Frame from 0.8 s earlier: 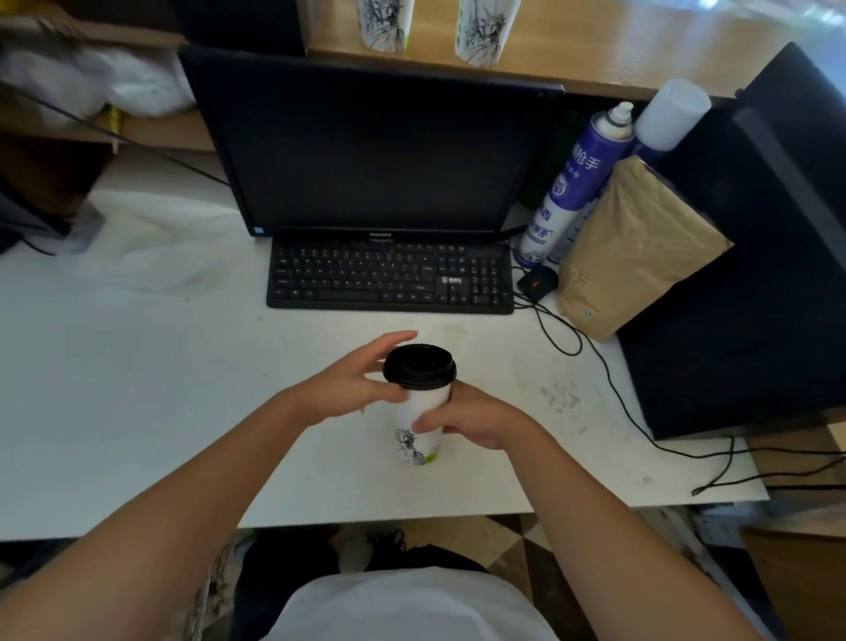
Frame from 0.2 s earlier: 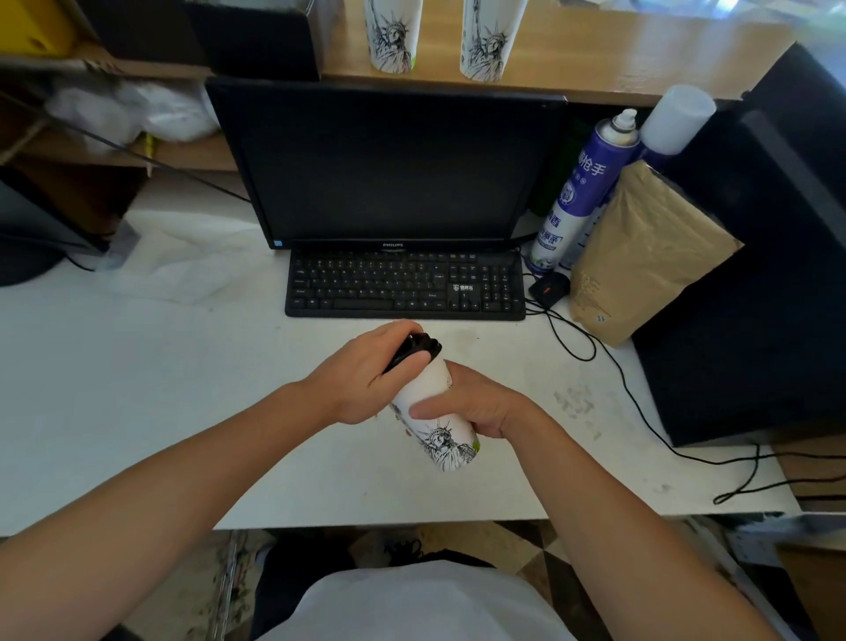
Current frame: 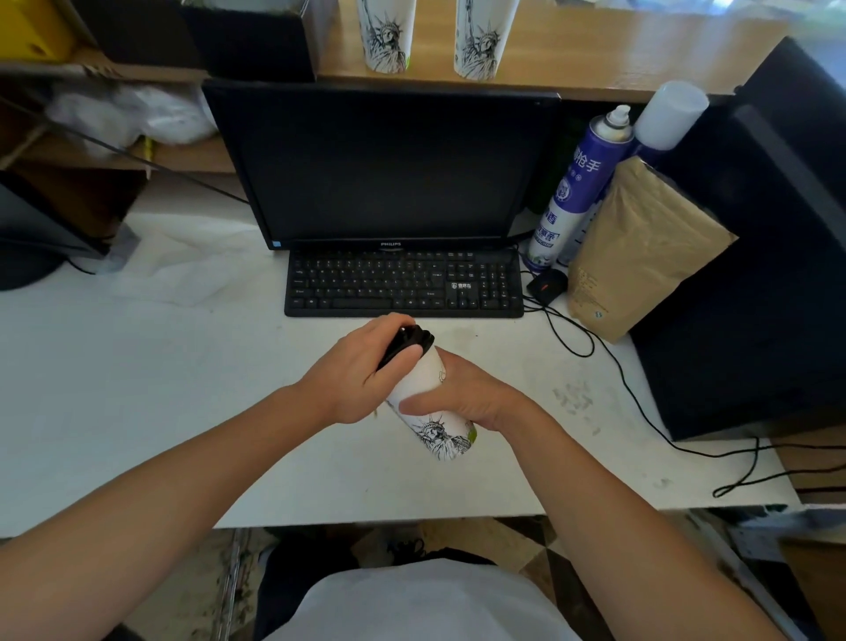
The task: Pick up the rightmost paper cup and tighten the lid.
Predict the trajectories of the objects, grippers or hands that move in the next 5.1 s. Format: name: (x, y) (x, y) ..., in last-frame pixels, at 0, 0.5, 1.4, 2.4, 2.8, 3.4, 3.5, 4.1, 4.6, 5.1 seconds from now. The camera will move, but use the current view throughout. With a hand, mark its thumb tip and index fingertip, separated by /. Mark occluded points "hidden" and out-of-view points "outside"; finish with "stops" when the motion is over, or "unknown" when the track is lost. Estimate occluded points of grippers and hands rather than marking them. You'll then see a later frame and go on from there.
white printed paper cup with black lid: (427, 394) (427, 382) (430, 374) (416, 379) (411, 371) (420, 325) (413, 323) (411, 295) (417, 295) (425, 282)
left hand: (417, 344)/(415, 337) (413, 330)/(409, 328) (435, 304)/(410, 323) (409, 316)/(379, 330) (417, 298)/(410, 313) (427, 344)/(419, 317) (428, 350)/(417, 311) (422, 336)/(405, 287) (411, 368)/(382, 319) (340, 437)/(300, 390)
right hand: (397, 410)/(392, 367) (390, 401)/(393, 352) (399, 386)/(400, 339) (384, 394)/(381, 340) (386, 385)/(376, 340) (402, 319)/(407, 291) (399, 323)/(405, 290) (400, 316)/(413, 268) (411, 333)/(419, 265) (426, 326)/(409, 254)

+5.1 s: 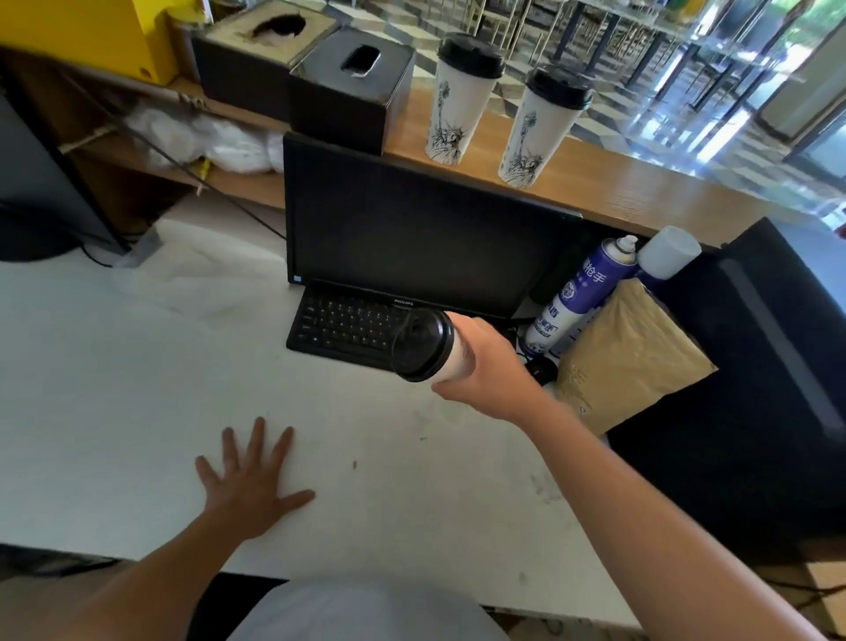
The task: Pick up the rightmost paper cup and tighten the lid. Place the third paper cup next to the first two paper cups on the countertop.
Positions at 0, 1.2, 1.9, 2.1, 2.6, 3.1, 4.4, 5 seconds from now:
white printed paper cup with black lid: (443, 349) (462, 310) (419, 349) (428, 339) (476, 292) (580, 212) (611, 153) (611, 152)
left hand: (314, 483)/(283, 425) (305, 474)/(275, 428) (404, 391)/(389, 337) (419, 374)/(409, 323) (474, 325)/(464, 274) (574, 242)/(568, 192) (587, 188)/(590, 163) (585, 186)/(587, 164)
right hand: (435, 390)/(433, 319) (458, 338)/(415, 297) (410, 368)/(419, 330) (423, 358)/(424, 321) (461, 316)/(475, 278) (555, 231)/(587, 198) (603, 179)/(624, 151) (598, 181)/(624, 154)

